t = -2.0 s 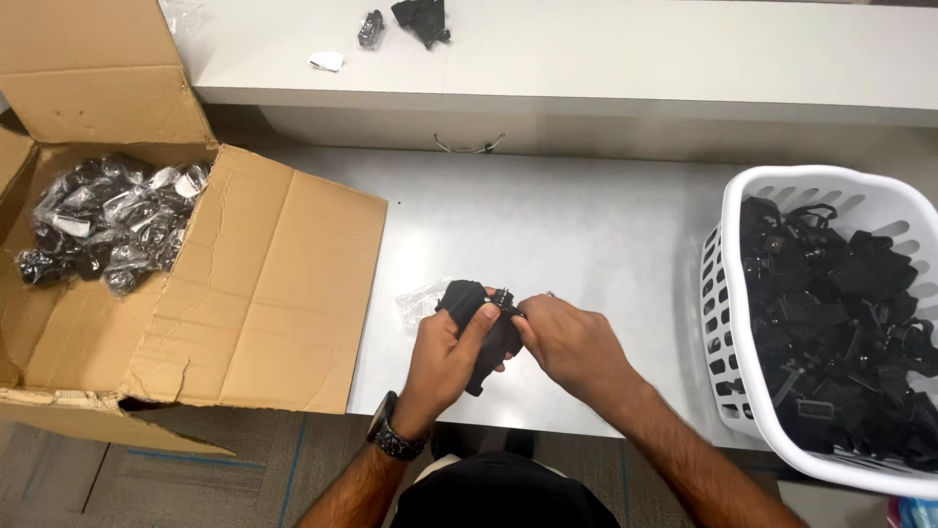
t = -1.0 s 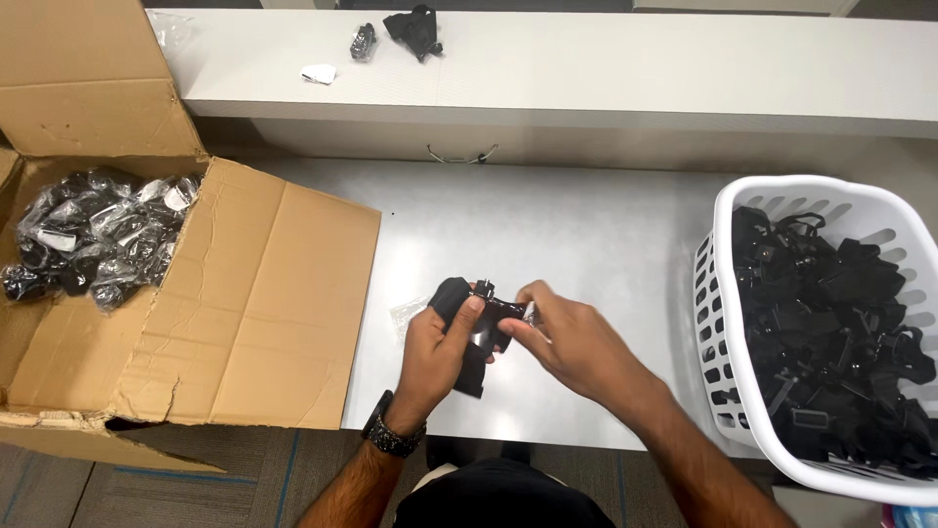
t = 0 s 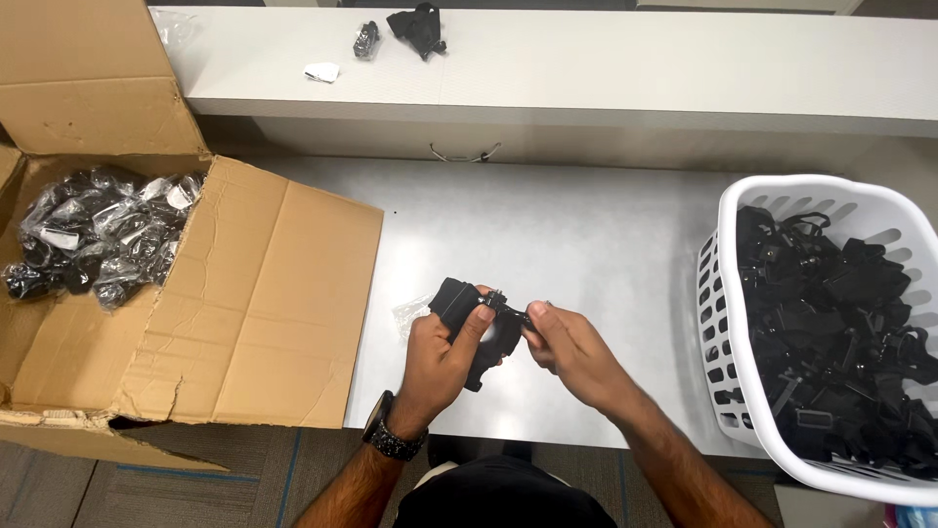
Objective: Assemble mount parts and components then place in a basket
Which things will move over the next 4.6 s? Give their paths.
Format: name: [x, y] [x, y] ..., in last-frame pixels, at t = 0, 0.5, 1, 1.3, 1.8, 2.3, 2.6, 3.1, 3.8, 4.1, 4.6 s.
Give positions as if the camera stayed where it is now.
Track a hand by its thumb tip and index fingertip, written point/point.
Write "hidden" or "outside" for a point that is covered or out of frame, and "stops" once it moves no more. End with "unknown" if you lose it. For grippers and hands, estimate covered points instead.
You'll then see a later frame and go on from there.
left hand: [487, 308]/[501, 301] [493, 308]/[505, 303] [493, 306]/[506, 310] [498, 315]/[511, 325] [491, 311]/[501, 312] [493, 311]/[505, 311] [494, 311]/[506, 314] stops
right hand: [537, 300]/[528, 350] [528, 312]/[528, 349] [519, 325]/[532, 333] [523, 330]/[537, 345] [527, 320]/[524, 350] [531, 319]/[526, 357] [521, 332]/[529, 336] [513, 332]/[522, 325] [520, 322]/[523, 336] [533, 310]/[532, 357] [534, 312]/[526, 363]

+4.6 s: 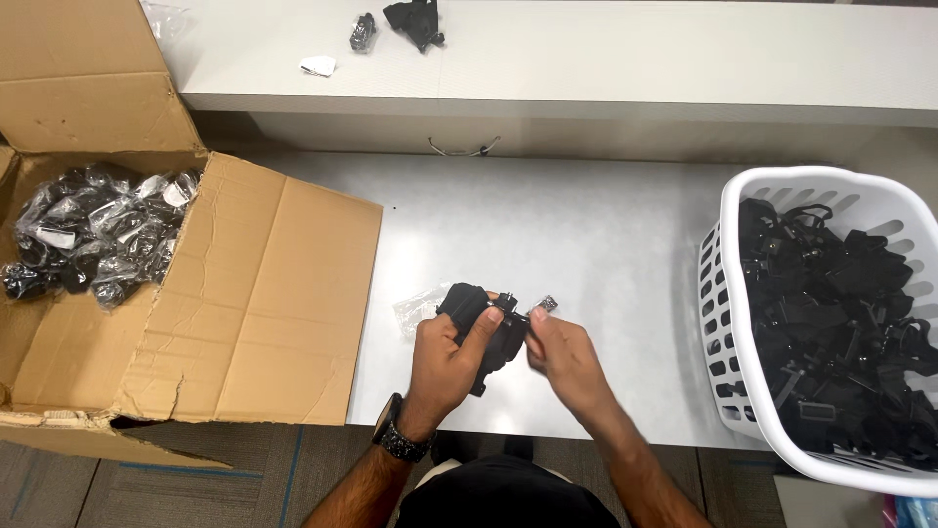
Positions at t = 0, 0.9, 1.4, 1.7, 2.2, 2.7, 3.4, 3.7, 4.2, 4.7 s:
left hand: [496, 307]/[507, 314] [492, 306]/[500, 312] [500, 298]/[509, 318] [500, 298]/[504, 324] [497, 298]/[506, 308] [493, 297]/[503, 305] [500, 295]/[506, 328] [495, 294]/[492, 333] [485, 297]/[494, 317] [490, 307]/[490, 332]
right hand: [536, 307]/[529, 358] [536, 301]/[523, 349] [528, 315]/[527, 341] [534, 306]/[524, 350] [533, 303]/[521, 345] [518, 319]/[527, 333] [520, 320]/[530, 336] [530, 308]/[518, 342] [523, 320]/[528, 339] [534, 311]/[520, 349]

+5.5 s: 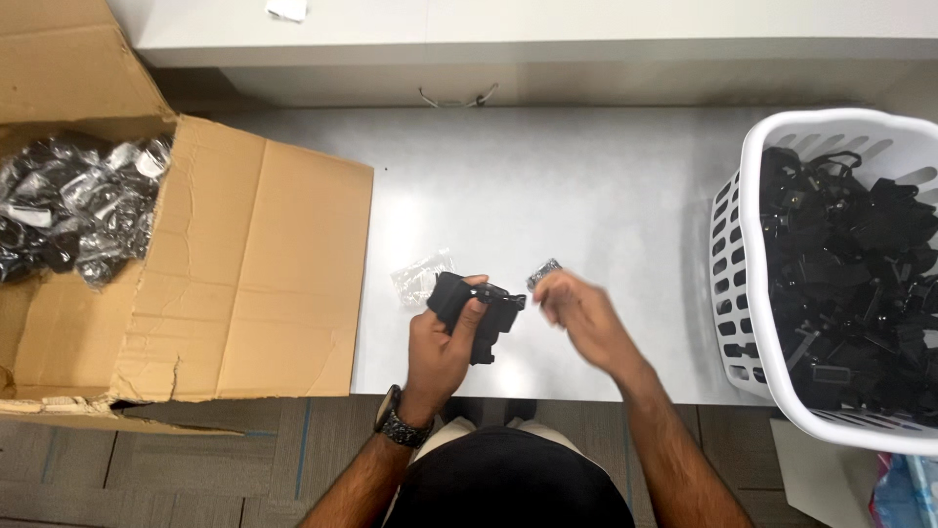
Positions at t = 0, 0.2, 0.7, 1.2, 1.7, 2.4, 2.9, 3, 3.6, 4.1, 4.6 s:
black strap with mount: [475, 309] [470, 302] [459, 302] [488, 297] [495, 305] [458, 351] stops
black thumb screw: [516, 301] [507, 314] [492, 336] [504, 306] [507, 302] hidden hidden hidden hidden hidden hidden
black phone clamp: [542, 273] [542, 273] [536, 278] [554, 272] [567, 277] [473, 308] [475, 316] [477, 313] [475, 317] [468, 314] [472, 308]
clear plastic clamp wrapper: [544, 271] [544, 271] [536, 278] [555, 269] [572, 269] [476, 308] [487, 303] [486, 304] [484, 316] [463, 313] [471, 304]
left hand: [479, 300]/[490, 280] [470, 315]/[480, 294] [467, 343]/[447, 312] [496, 317]/[491, 316] [504, 297]/[492, 284] [492, 318]/[482, 284] [478, 314]/[474, 295] [478, 314]/[474, 296] [456, 315]/[455, 269] [489, 330]/[461, 282] [468, 306]/[473, 290]
right hand: [557, 277]/[534, 305] [568, 248]/[562, 259] [548, 296]/[535, 284] [546, 281]/[559, 263] [563, 290]/[575, 261] [517, 305]/[506, 306] [529, 295]/[520, 287] [523, 300]/[517, 284] [534, 304]/[530, 302] [492, 326]/[481, 304] [504, 306]/[493, 300]

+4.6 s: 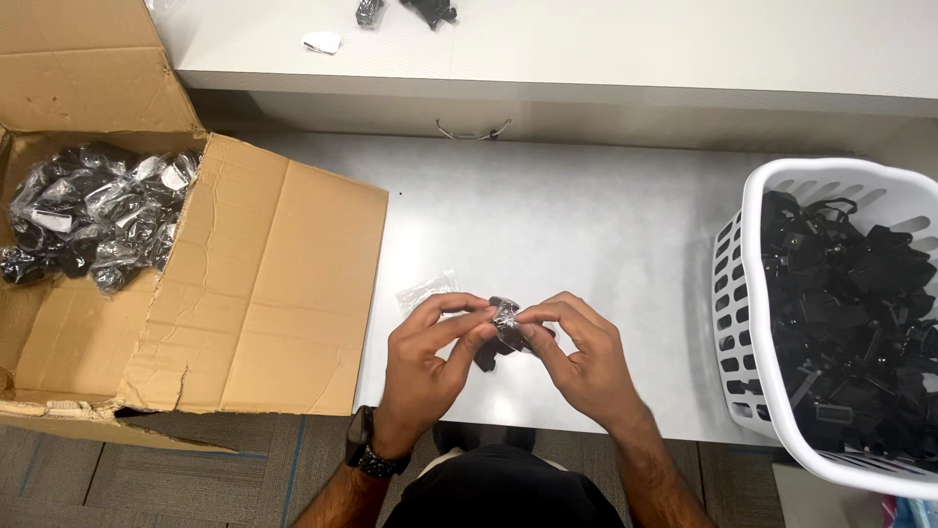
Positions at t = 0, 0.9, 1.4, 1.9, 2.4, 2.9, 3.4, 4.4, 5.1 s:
black phone clamp: [506, 323] [505, 295] [516, 310] [520, 324] [514, 333] [513, 336] [510, 338] [490, 334] [527, 301]
clear plastic clamp wrapper: [506, 318] [503, 295] [512, 310] [513, 319] [510, 328] [510, 328] [507, 329] [490, 333] [532, 305]
left hand: [492, 324]/[498, 310] [492, 314]/[496, 304] [490, 318]/[504, 301] [509, 319]/[512, 310] [502, 322]/[505, 319] [498, 318]/[502, 314] [494, 312]/[500, 311] [466, 291]/[471, 312] [464, 295]/[482, 309]
right hand: [525, 327]/[514, 320] [501, 320]/[512, 301] [525, 302]/[521, 305] [525, 314]/[513, 312] [514, 320]/[507, 315] [516, 315]/[509, 316] [521, 307]/[509, 314] [511, 330]/[508, 334] [585, 294]/[584, 298]

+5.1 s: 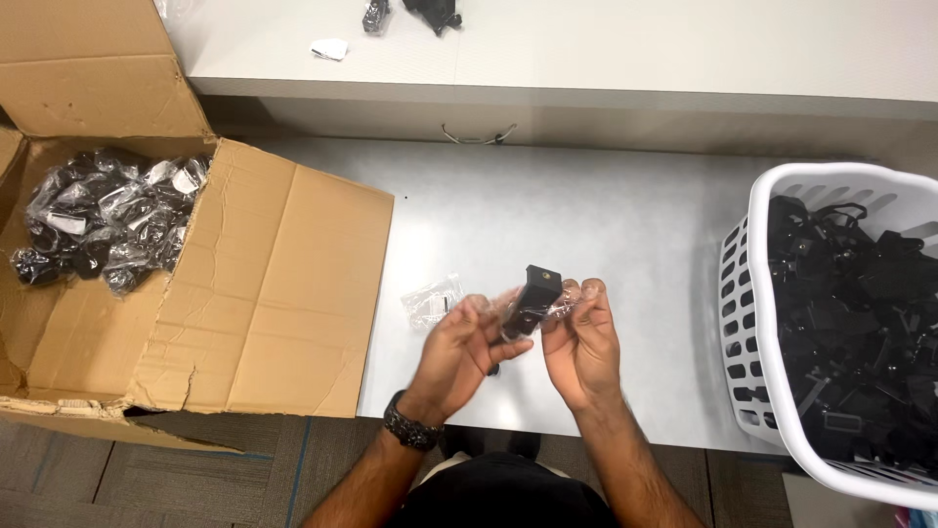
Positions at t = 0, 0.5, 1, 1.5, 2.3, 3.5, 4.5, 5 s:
black strap with mount: [494, 367] [494, 367] [494, 367] [494, 367] [494, 367] [496, 320] [525, 303] [498, 309]
black phone clamp: [531, 302] [514, 309] [519, 317] [524, 315] [589, 289] [631, 351] [578, 336] [572, 323]
clear plastic clamp wrapper: [536, 307] [534, 317] [494, 327] [521, 304] [468, 284] [437, 298] stops
left hand: [468, 295]/[486, 310] [492, 326]/[495, 324] [489, 324]/[475, 320] [485, 316]/[468, 332] [444, 282]/[438, 275] [504, 339]/[491, 341] [515, 333]/[525, 320] [522, 328]/[516, 306]
right hand: [589, 296]/[588, 300] [575, 302]/[573, 305] [559, 325]/[565, 285] [538, 332]/[557, 293] [599, 295]/[620, 270] [648, 344]/[644, 328] [539, 338]/[555, 323] [549, 333]/[549, 310]

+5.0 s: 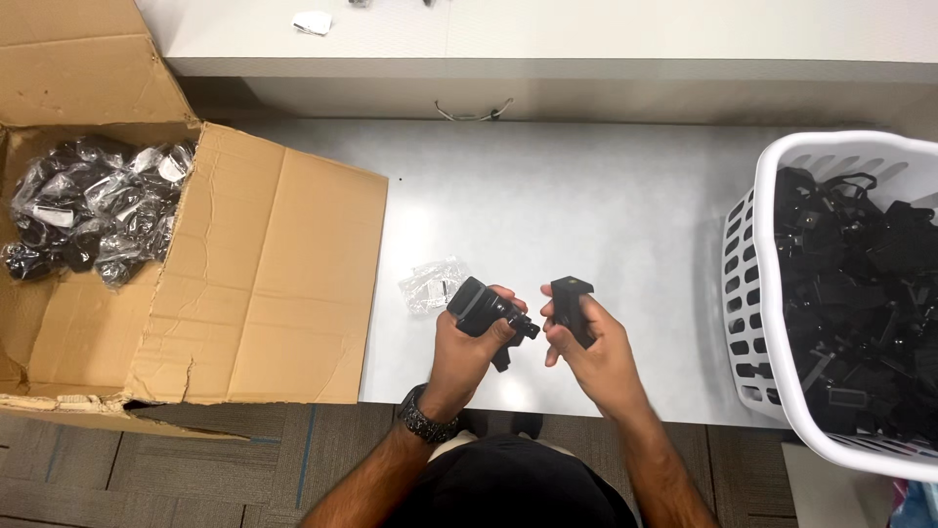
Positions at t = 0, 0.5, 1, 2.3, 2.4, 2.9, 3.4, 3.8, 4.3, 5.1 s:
black strap with mount: [487, 315] [475, 312] [477, 320] [502, 361] [501, 359] [495, 341] [495, 335] stops
black phone clamp: [572, 309] [559, 308] [545, 312] [560, 342] [562, 347] [563, 348] [560, 357] [558, 352] [551, 341] [556, 349]
left hand: [519, 317]/[514, 293] [522, 333]/[511, 303] [528, 340]/[515, 311] [522, 345]/[530, 336] [527, 346]/[532, 336] [529, 359]/[526, 339] [534, 364]/[529, 338] [528, 357]/[527, 334] [517, 344]/[521, 329] [532, 360]/[529, 332]
right hand: [548, 321]/[547, 296] [560, 333]/[557, 295] [560, 332]/[543, 301] [549, 369]/[541, 336] [549, 368]/[536, 333] [552, 376]/[541, 301] [552, 344]/[546, 290] [555, 337]/[538, 297] [547, 369]/[526, 296] [542, 345]/[553, 376]

